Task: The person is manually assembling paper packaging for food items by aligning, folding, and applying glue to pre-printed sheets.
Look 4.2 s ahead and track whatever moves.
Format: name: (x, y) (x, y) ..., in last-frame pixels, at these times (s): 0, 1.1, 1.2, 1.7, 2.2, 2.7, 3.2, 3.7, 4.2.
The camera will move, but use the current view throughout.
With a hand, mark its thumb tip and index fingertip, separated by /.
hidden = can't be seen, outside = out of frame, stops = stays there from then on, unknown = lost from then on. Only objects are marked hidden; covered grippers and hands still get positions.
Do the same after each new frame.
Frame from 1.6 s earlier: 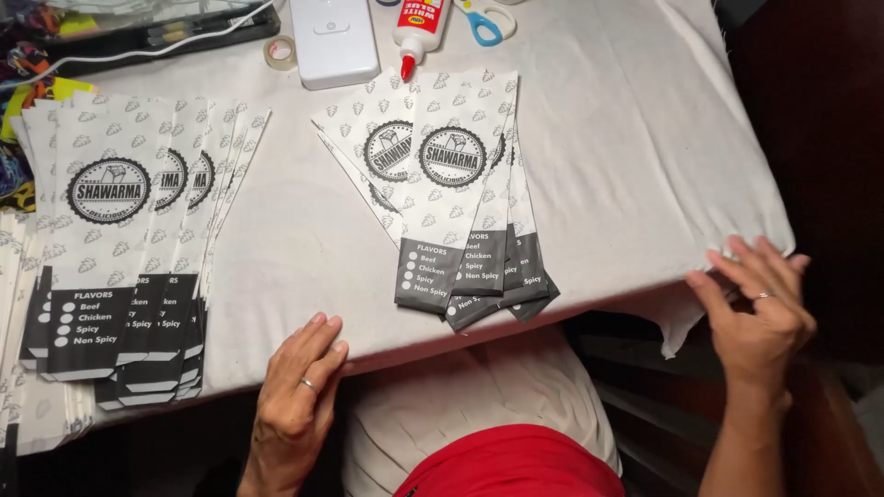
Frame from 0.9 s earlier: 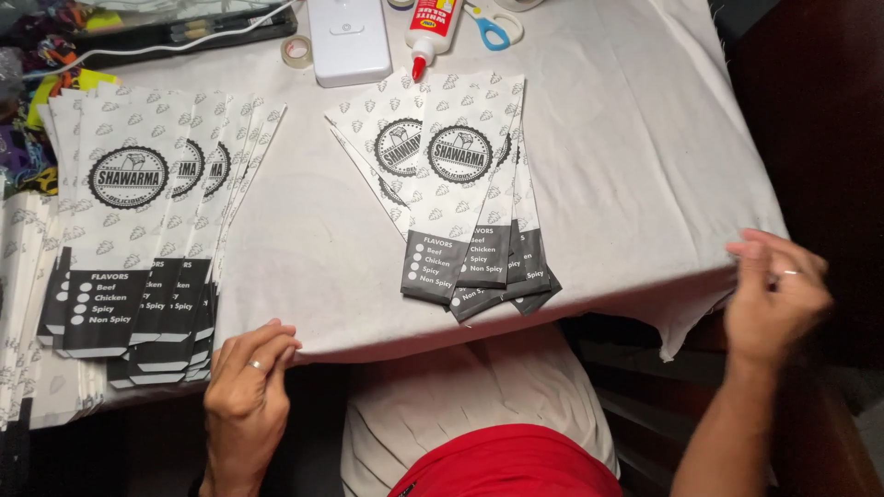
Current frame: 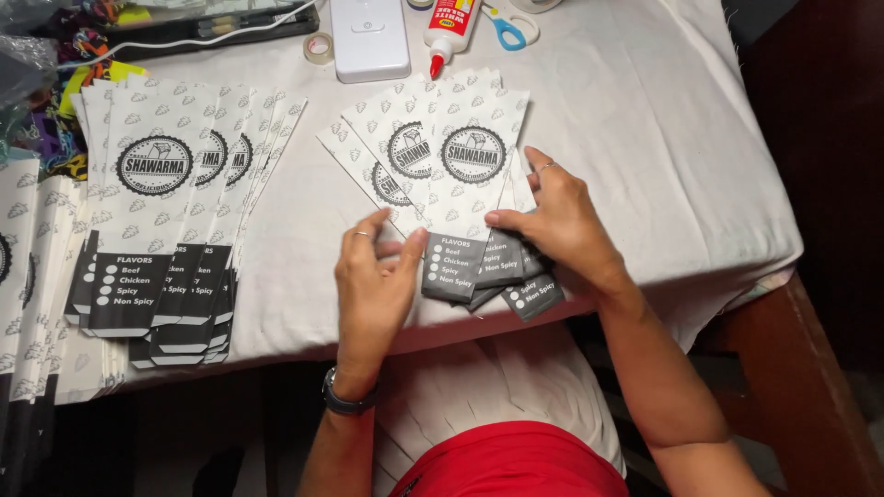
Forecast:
bundle of folded shawarma wrappers: (456, 191) (410, 179) (402, 187) (415, 206) (465, 226) (472, 225) (458, 228) (457, 244) (455, 243)
left hand: (422, 231)/(386, 213) (439, 201)/(422, 179) (422, 205)/(400, 185) (413, 220)/(365, 180) (370, 270)/(278, 215) (403, 263)/(354, 211) (403, 256)/(360, 216) (395, 260)/(358, 220) (391, 257)/(359, 218)
right hand: (487, 219)/(527, 150) (471, 211)/(433, 81) (498, 189)/(502, 169) (541, 250)/(587, 145) (534, 234)/(557, 184) (605, 205)/(626, 148) (626, 190)/(614, 176) (596, 206)/(596, 203) (604, 221)/(607, 213)

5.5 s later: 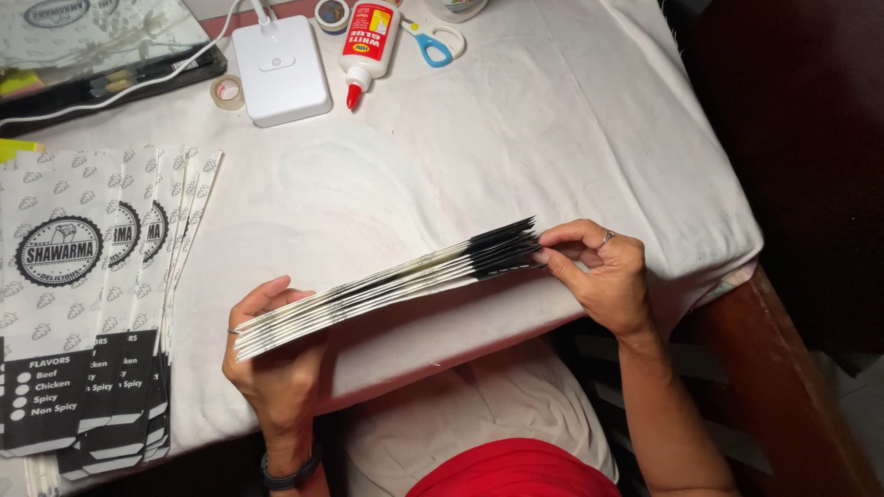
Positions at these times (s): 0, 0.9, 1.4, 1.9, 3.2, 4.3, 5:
bundle of folded shawarma wrappers: (391, 287) (393, 296) (393, 301) (475, 453) outside outside (438, 461)
left hand: (329, 316)/(284, 283) (336, 324)/(272, 290) (334, 327)/(282, 294) (474, 490)/(423, 382) outside (375, 447)/(367, 449) (440, 420)/(453, 416)
right hand: (537, 255)/(543, 242) (517, 278)/(531, 194) (536, 262)/(527, 259) (563, 415)/(559, 360) outside/(517, 485) (498, 376)/(494, 371) (457, 425)/(458, 415)

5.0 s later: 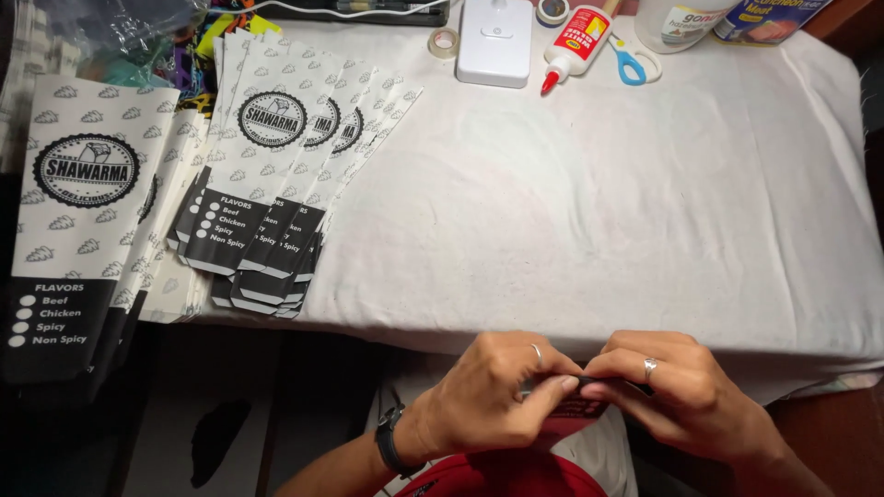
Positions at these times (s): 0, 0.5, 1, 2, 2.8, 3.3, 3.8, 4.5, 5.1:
bundle of folded shawarma wrappers: (559, 414) (556, 415) (576, 303) (433, 203) hidden hidden hidden hidden hidden
printed shawarma paper wrapper: (260, 149) (260, 149) (260, 149) (260, 149) (260, 149) (288, 160) (497, 208) (622, 196) (628, 206)
left hand: (573, 379)/(588, 379) (570, 372)/(571, 363) (453, 299)/(465, 265) (486, 313)/(476, 288) outside (312, 212)/(274, 162) (515, 270)/(492, 229) (607, 326)/(618, 306) (617, 329)/(614, 323)
right hand: (588, 388)/(588, 381) (613, 412)/(594, 330) (688, 316)/(718, 300) (519, 322)/(531, 296) (589, 290)/(594, 265) (585, 296)/(585, 274) (508, 313)/(501, 277) (632, 332)/(631, 315) (643, 331)/(649, 328)

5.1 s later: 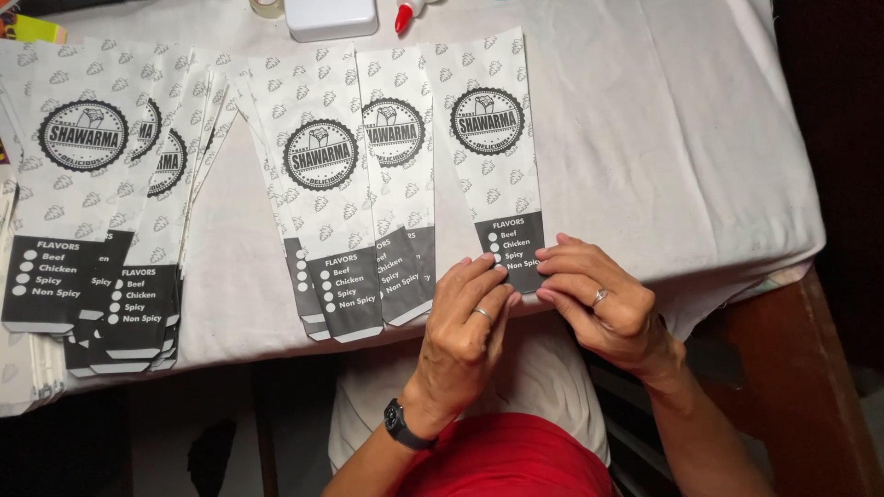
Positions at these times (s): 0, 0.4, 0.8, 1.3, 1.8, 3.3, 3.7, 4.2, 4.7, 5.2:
printed shawarma paper wrapper: (493, 159) (492, 158) (494, 163) (639, 129) (652, 127) (670, 128) (778, 120) (778, 125) (763, 123) (763, 123)
printed shawarma paper wrapper: (401, 173) (401, 173) (401, 173) (508, 161) (520, 158) (568, 143) (683, 128) (694, 129) stops
printed shawarma paper wrapper: (327, 191) (327, 191) (327, 191) (327, 191) (327, 191) (327, 191) (327, 191) (327, 191) (398, 184) (468, 176)
left hand: (513, 296)/(509, 291) (506, 288)/(508, 280) (482, 298)/(502, 274) (539, 273)/(550, 223) (551, 308)/(549, 289) (575, 282)/(590, 239) (675, 263)/(704, 216) (691, 258)/(730, 221) (447, 304)/(448, 222) (452, 275)/(462, 236)
right hand: (541, 291)/(546, 287) (540, 282)/(541, 276) (541, 287)/(512, 272) (663, 241)/(641, 226) (552, 302)/(563, 282) (681, 244)/(675, 228) (785, 237)/(774, 219) (798, 239)/(782, 222) (615, 265)/(602, 259) (523, 295)/(524, 275)

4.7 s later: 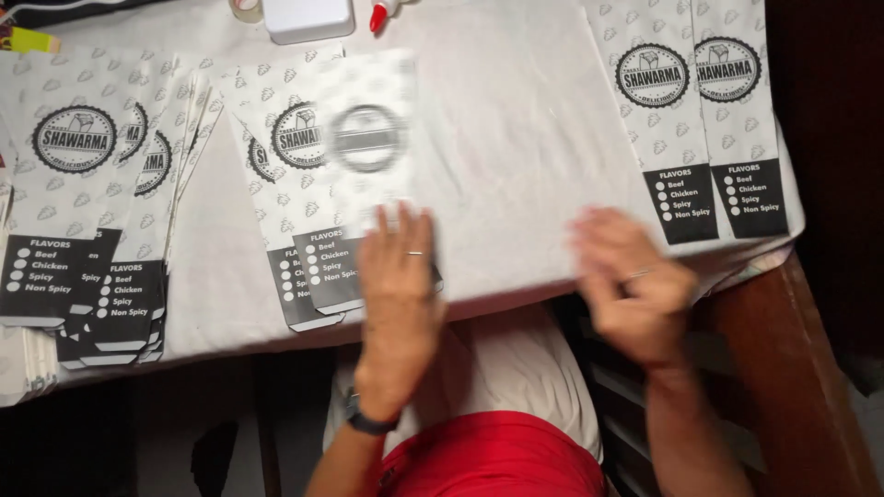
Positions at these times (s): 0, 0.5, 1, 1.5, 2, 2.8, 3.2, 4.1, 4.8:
printed shawarma paper wrapper: (376, 177) (440, 167) (462, 150) (464, 154) (471, 149) (597, 123) stops
printed shawarma paper wrapper: (373, 197) (373, 197) (373, 197) (373, 197) (373, 197) (373, 197) (373, 197) (444, 154) (443, 150)
left hand: (429, 296)/(424, 212) (428, 265)/(435, 225) (504, 292)/(489, 270) (498, 277)/(486, 278) (473, 278)/(497, 252) (616, 246)/(629, 218) (550, 271)/(582, 237) (473, 296)/(467, 282) (473, 270)/(465, 269)
right hand: (585, 250)/(571, 244) (495, 282)/(495, 261) (491, 293)/(494, 267) (504, 274)/(512, 276) (577, 242)/(563, 242) (676, 233)/(684, 215) (686, 236)/(690, 220) (491, 290)/(491, 277) (491, 273)/(496, 267)

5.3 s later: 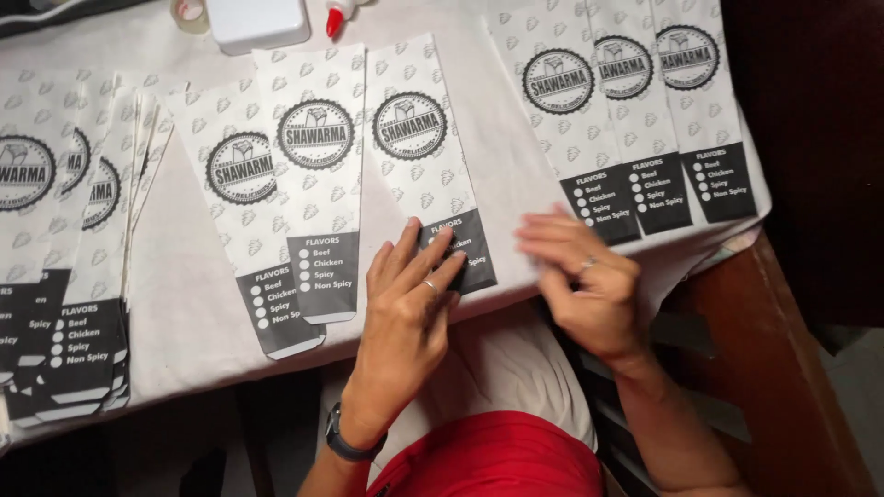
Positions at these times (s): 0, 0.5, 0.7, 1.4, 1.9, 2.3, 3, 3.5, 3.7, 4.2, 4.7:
printed shawarma paper wrapper: (423, 163) (511, 136) stops
printed shawarma paper wrapper: (318, 174) (318, 174) (318, 174) (393, 164) (372, 175) (372, 174) (380, 173) (392, 168) (432, 154) (453, 150) (442, 153)
printed shawarma paper wrapper: (251, 207) (251, 207) (251, 207) (251, 207) (251, 207) (251, 207) (251, 207) (251, 207) (251, 207) (251, 207) (345, 182)
left hand: (454, 296)/(463, 256) (539, 267)/(551, 227) (537, 267)/(554, 225) (417, 303)/(439, 226) (437, 312)/(429, 295) (429, 310)/(426, 296) (417, 301)/(421, 290) (411, 303)/(432, 264) (462, 287)/(472, 250) (474, 288)/(478, 252) (399, 313)/(397, 239)
right hand: (538, 250)/(518, 249) (608, 231)/(607, 214) (607, 233)/(606, 216) (486, 285)/(478, 274) (460, 307)/(458, 284) (455, 308)/(449, 298) (471, 279)/(451, 283) (520, 257)/(502, 257) (554, 253)/(545, 237) (550, 259)/(543, 243) (457, 294)/(441, 280)

